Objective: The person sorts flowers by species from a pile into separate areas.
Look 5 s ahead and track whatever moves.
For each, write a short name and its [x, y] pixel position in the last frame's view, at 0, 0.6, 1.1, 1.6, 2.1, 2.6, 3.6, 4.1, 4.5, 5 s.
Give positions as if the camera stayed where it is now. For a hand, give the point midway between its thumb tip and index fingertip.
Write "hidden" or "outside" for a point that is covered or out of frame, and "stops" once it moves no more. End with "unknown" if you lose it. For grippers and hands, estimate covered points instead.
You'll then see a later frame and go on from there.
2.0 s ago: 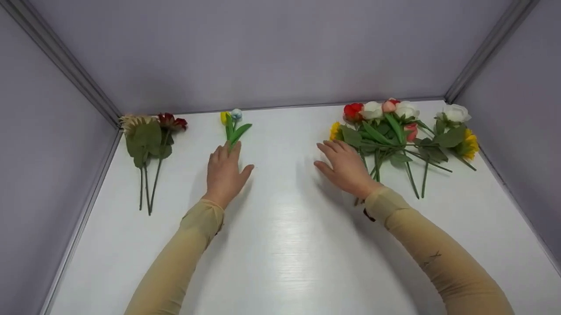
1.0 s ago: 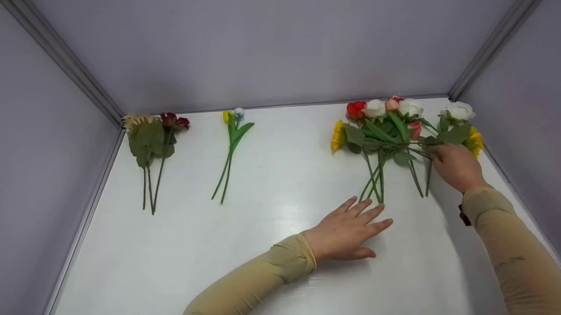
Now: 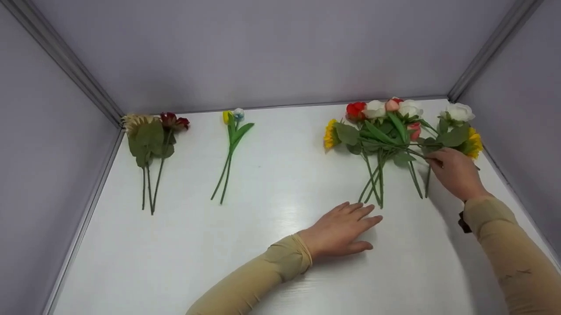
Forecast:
yellow sunflower: [354, 138] [300, 130] [293, 134] [293, 134] [300, 135] [260, 128] [171, 147] stops
left hand: [375, 229] [317, 159] [304, 163] [300, 165] [301, 170] [260, 161] [163, 178] [163, 180] [166, 161] [250, 158]
right hand: [424, 161] [355, 184] [315, 206] [301, 207] [299, 210] [292, 200] [269, 185] [264, 189] [271, 183] [336, 148]

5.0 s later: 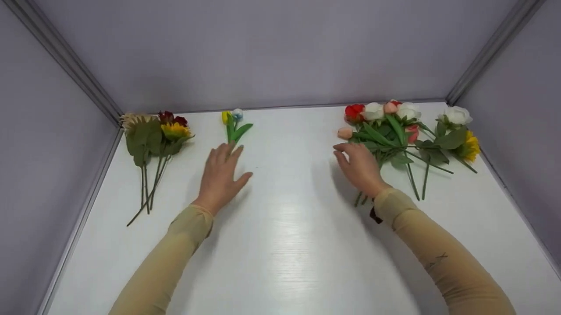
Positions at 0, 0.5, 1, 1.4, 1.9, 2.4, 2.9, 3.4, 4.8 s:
yellow sunflower: [456, 144] [456, 144] [457, 143] [458, 145] [450, 130] [378, 130] [351, 134] [343, 134] [319, 136]
left hand: [248, 158] [317, 200] unknown
right hand: [334, 150] [409, 141] [418, 148] [417, 150] [410, 139] [351, 155] [336, 161] [337, 155] [311, 162]

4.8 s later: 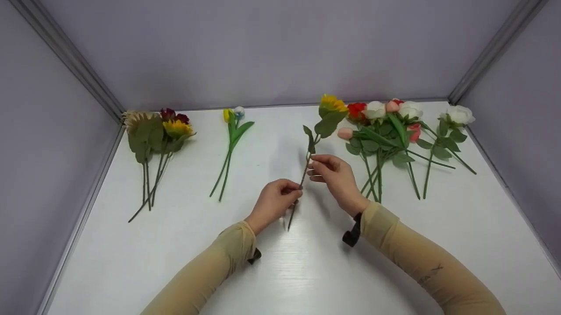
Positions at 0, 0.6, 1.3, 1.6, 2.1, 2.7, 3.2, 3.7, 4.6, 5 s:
yellow sunflower: [320, 134] [181, 113] [157, 128] stops
left hand: [301, 189] [184, 170] [163, 179] [161, 178] [163, 159] [273, 178] [342, 205] [372, 216] [376, 218] [361, 194]
right hand: [312, 160] [266, 174] [239, 189] unknown

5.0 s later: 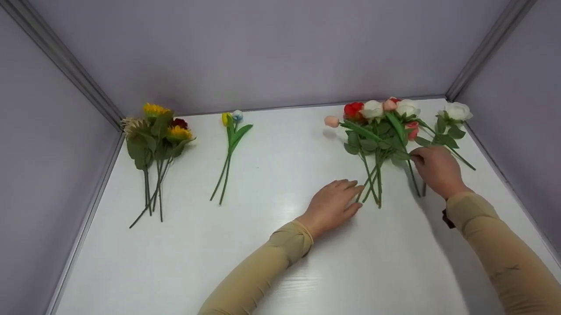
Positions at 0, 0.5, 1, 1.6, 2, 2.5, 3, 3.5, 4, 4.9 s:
pink tulip: [369, 134] [320, 141] [293, 148] [286, 155] [240, 147] [214, 157] [223, 158] stops
left hand: [361, 193] [322, 154] [301, 157] [290, 163] [247, 154] [218, 159] [227, 162] [228, 160] [256, 145] [363, 217]
right hand: [410, 158] [336, 181] [305, 198] [296, 201] [295, 188] [287, 189] [294, 188] [301, 185] [336, 160] [412, 156]

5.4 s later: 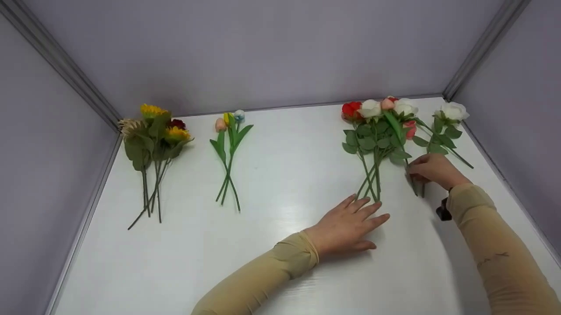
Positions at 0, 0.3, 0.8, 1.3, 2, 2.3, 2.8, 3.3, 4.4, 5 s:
pink tulip: [402, 139] [402, 139] [407, 135] [360, 143] [290, 155] [287, 155] [275, 154] [231, 149] [229, 157] [231, 159]

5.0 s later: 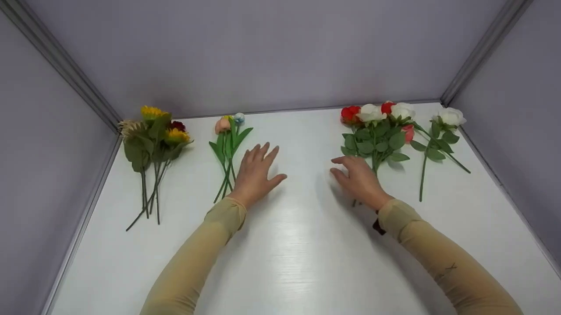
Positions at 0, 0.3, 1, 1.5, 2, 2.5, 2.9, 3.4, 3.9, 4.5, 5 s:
white tulip: [424, 132] [424, 132] [424, 132] [423, 132] [421, 133] [429, 127] [436, 121] [356, 129] [289, 153] [285, 155] [281, 157]
left hand: [282, 160] [310, 177] [357, 219] unknown
right hand: [332, 165] [367, 154] [419, 152] [451, 159] [446, 165] [460, 162] [454, 159] [369, 174] [309, 204] [296, 207] [294, 207]

